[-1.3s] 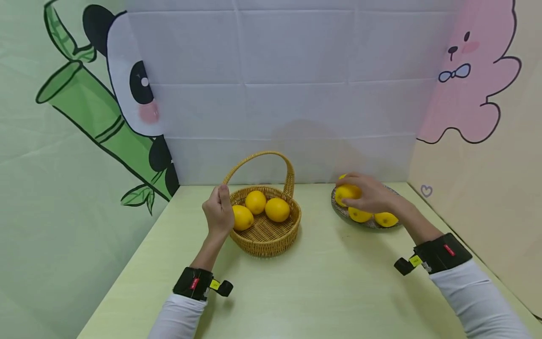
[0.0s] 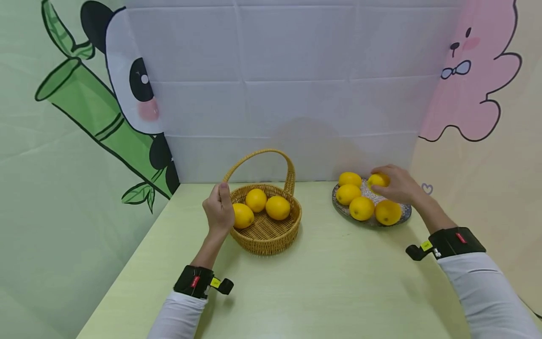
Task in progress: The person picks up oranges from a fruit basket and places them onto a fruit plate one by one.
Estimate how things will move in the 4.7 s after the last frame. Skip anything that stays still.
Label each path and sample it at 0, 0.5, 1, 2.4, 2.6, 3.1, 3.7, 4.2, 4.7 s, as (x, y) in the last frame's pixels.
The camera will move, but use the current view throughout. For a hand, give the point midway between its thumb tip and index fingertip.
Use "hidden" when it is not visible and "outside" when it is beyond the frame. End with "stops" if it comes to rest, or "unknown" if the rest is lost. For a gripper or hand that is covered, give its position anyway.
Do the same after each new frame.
yellow citrus fruit: (379, 182) (382, 180) (387, 182) (393, 192) (392, 192) (396, 196) (393, 206) stops
right hand: (363, 181) (366, 180) (371, 181) (381, 190) (379, 191) (380, 193) (381, 187) (374, 178) (350, 173)

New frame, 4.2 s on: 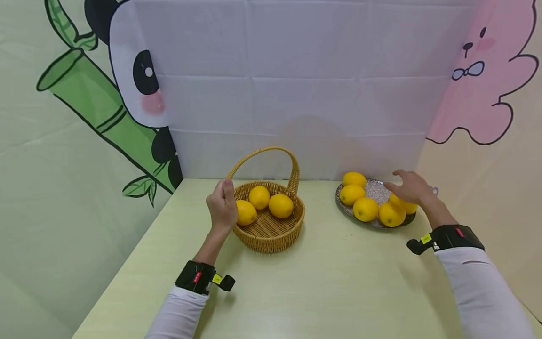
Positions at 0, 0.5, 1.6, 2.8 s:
left hand: (222, 189) (222, 189) (221, 189) (207, 198)
right hand: (380, 179) (356, 174) (298, 189) (252, 211)

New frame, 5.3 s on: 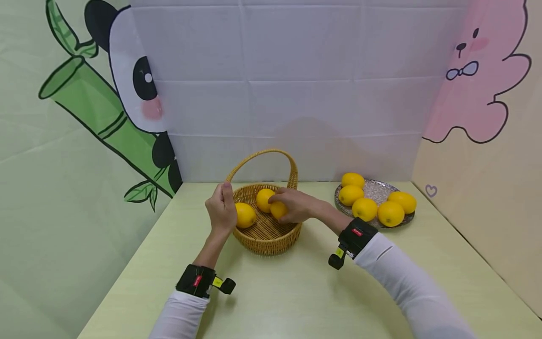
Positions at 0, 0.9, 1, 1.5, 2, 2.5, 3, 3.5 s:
yellow citrus fruit: (280, 210) (300, 202) (308, 200) (327, 196) (342, 193) (356, 188) (364, 184) (368, 183)
left hand: (221, 192) (214, 195) (214, 195) (209, 196) stops
right hand: (267, 211) (286, 203) (292, 201) (311, 198) (326, 195) (340, 188) (348, 184) (352, 182)

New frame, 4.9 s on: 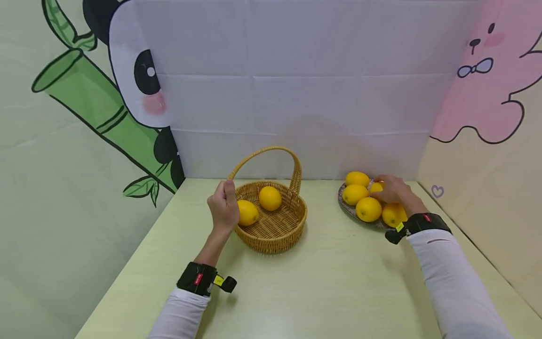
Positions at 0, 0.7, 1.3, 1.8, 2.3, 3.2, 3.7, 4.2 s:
right hand: (364, 187) (364, 189) (358, 181) (340, 183) (308, 193) (262, 201) (254, 198) (251, 200)

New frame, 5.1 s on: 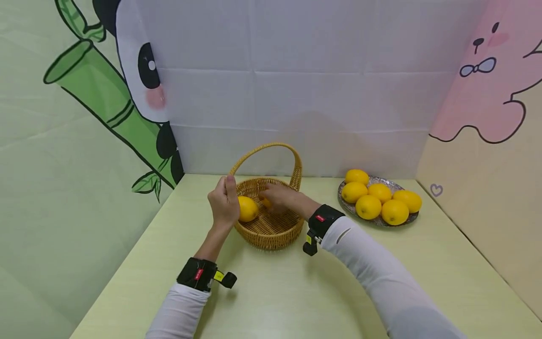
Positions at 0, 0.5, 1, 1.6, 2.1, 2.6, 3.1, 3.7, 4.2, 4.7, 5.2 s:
yellow citrus fruit: (268, 201) (271, 203) (270, 201) (276, 194) (287, 189) (298, 189) (312, 190) (332, 191) (350, 178) (359, 166) (369, 159)
left hand: (224, 187) (224, 186) (223, 186) (233, 183) (238, 181) (237, 182) (234, 183) (229, 185) stops
right hand: (256, 205) (258, 208) (258, 206) (263, 199) (273, 194) (283, 194) (296, 194) (314, 195) (332, 182) (342, 167) (353, 160)

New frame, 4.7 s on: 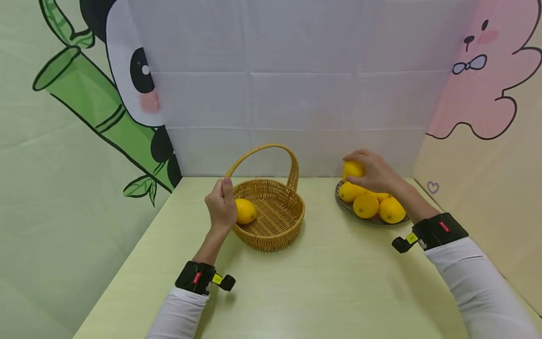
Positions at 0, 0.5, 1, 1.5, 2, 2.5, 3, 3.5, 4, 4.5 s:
yellow citrus fruit: (354, 169) (365, 162) (378, 164) (388, 168) (387, 170) (386, 173) (388, 179) (392, 181) stops
right hand: (337, 171) (350, 163) (360, 165) (373, 167) (372, 169) (373, 174) (376, 179) (376, 176) (363, 169) (339, 178)

